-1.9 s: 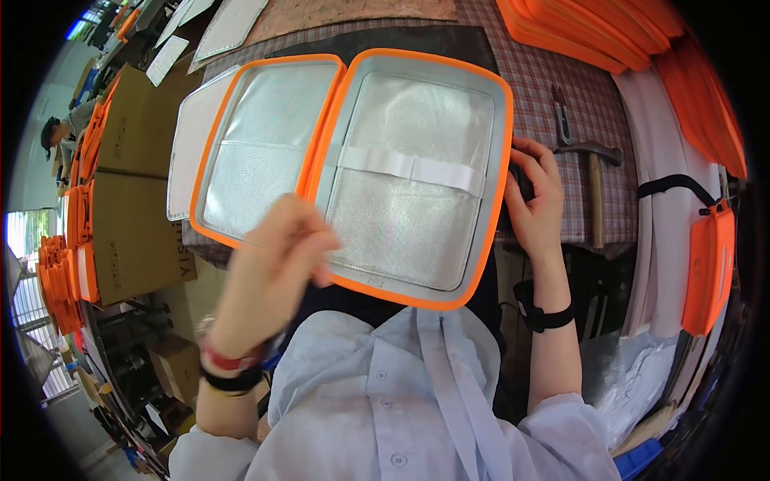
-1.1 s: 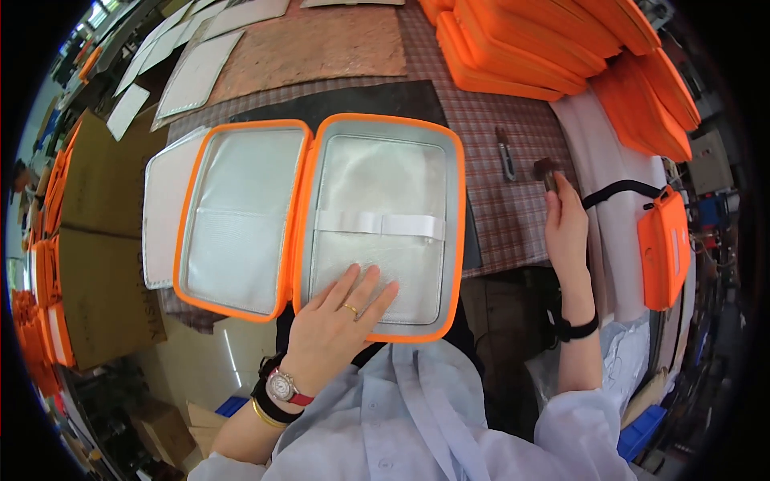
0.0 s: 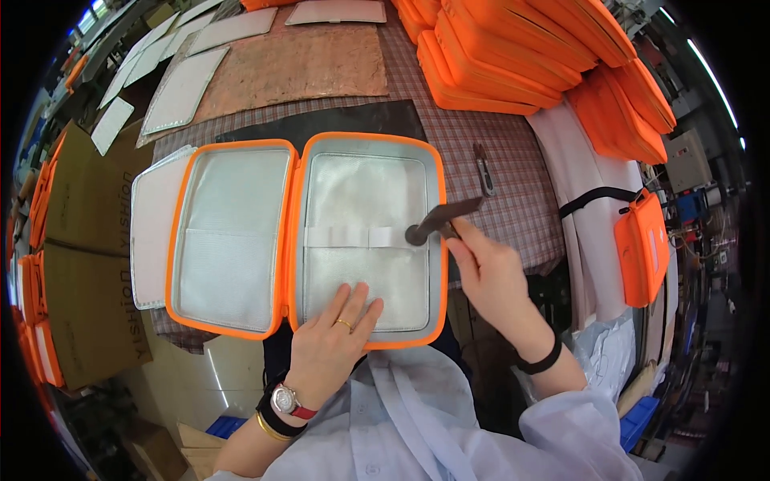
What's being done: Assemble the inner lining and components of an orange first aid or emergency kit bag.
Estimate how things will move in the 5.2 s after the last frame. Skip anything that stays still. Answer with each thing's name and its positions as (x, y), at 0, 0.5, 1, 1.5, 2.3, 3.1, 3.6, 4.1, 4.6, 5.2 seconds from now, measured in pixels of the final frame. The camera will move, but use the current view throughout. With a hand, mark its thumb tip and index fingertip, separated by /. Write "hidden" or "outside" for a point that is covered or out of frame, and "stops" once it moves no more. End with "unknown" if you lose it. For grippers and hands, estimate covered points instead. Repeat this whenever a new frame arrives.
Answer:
open orange case with silver lining: (308, 239) (312, 226) (312, 227) (305, 228) (301, 227) (299, 228) (303, 230) (325, 228) (325, 228) (313, 224)
hammer with wooden handle: (454, 228) (504, 290) (453, 309) (395, 203) (342, 209) (355, 280) (381, 281) (519, 234) (497, 240) (483, 315)
left hand: (359, 336)/(378, 300) (365, 321)/(383, 283) (369, 318)/(386, 280) (361, 332)/(352, 300) (344, 329)/(334, 306) (336, 324)/(284, 282) (325, 324)/(293, 282) (377, 363)/(390, 341) (427, 374)/(431, 346) (379, 324)/(385, 307)
right hand: (457, 245)/(459, 221) (478, 291)/(479, 259) (446, 315)/(446, 286) (403, 219)/(403, 186) (360, 224)/(352, 185) (365, 301)/(342, 251) (407, 309)/(382, 261) (522, 260)/(502, 216) (500, 274)/(491, 223) (474, 327)/(465, 290)

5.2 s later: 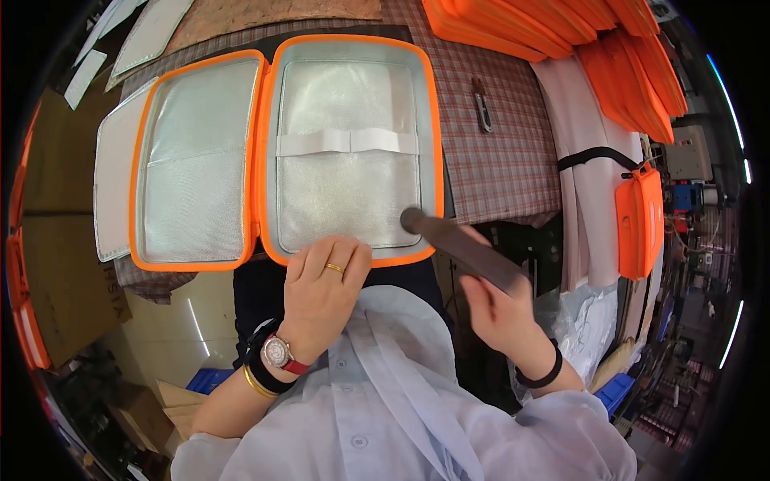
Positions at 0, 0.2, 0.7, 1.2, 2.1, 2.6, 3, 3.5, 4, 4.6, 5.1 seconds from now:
open orange case with silver lining: (285, 154) (285, 155) (293, 153) (283, 150) (283, 150) (283, 150) (283, 159) (293, 165) (346, 134) (310, 106) (305, 109)
hammer with wooden handle: (475, 265) (469, 259) (604, 187) (503, 129) (510, 171) (523, 151) (506, 145) (516, 163) (529, 201) (433, 216) (396, 228)
left hand: (356, 269)/(363, 249) (349, 267)/(360, 246) (339, 307)/(338, 272) (467, 341)/(466, 300) (463, 343)/(464, 301) (432, 317)/(452, 286) (379, 288)/(389, 244) (367, 317)/(390, 280) (252, 274)/(257, 239) (350, 262)/(330, 232) (356, 258)/(318, 235)
right hand: (463, 278)/(458, 233) (466, 277)/(459, 233) (600, 216)/(571, 160) (522, 126)/(490, 102) (516, 180)/(490, 147) (520, 172)/(511, 129) (500, 178)/(502, 133) (503, 187)/(505, 144) (520, 223)/(528, 184) (425, 243)/(431, 201) (398, 251)/(393, 202)

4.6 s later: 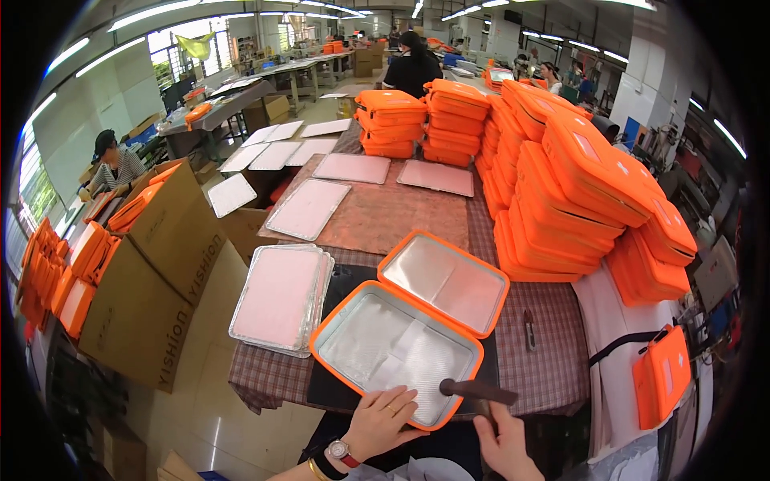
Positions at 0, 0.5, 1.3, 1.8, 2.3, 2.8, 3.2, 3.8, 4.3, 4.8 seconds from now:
open orange case with silver lining: (417, 325) (414, 326) (414, 335) (415, 334) (412, 340) (406, 340) (410, 335) (410, 331) (426, 348) (426, 352)
hammer with wooden handle: (484, 404) (459, 410) (463, 422) (496, 359) (478, 355) (476, 355) (514, 332) (462, 353) (548, 342) (529, 366)
left hand: (422, 430)/(414, 408) (427, 428)/(406, 408) (430, 426)/(408, 413) (426, 426)/(402, 416) (417, 428)/(411, 414) (417, 427)/(410, 414) (411, 429)/(403, 417) (409, 426)/(404, 410) (399, 442)/(399, 432) (352, 376)/(346, 346)
right hand: (476, 420)/(484, 395) (457, 424)/(460, 394) (461, 442)/(459, 413) (492, 381)/(497, 358) (478, 371)/(480, 344) (480, 368)/(480, 344) (503, 350)/(508, 323) (469, 369)/(471, 343) (513, 365)/(522, 334) (522, 383)/(530, 353)

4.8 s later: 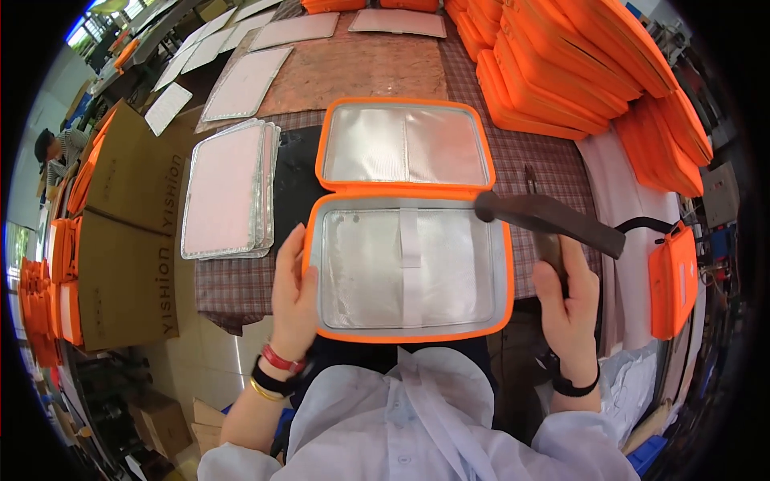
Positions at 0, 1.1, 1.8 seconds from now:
open orange case with silver lining: (408, 220) (380, 225) (382, 227)
hammer with wooden handle: (547, 243) (519, 251) (451, 274)
left hand: (319, 270)/(306, 232) (305, 290)/(291, 262) (312, 299)/(297, 276)
right hand: (538, 267)/(547, 225) (506, 275)/(503, 231) (459, 301)/(454, 250)

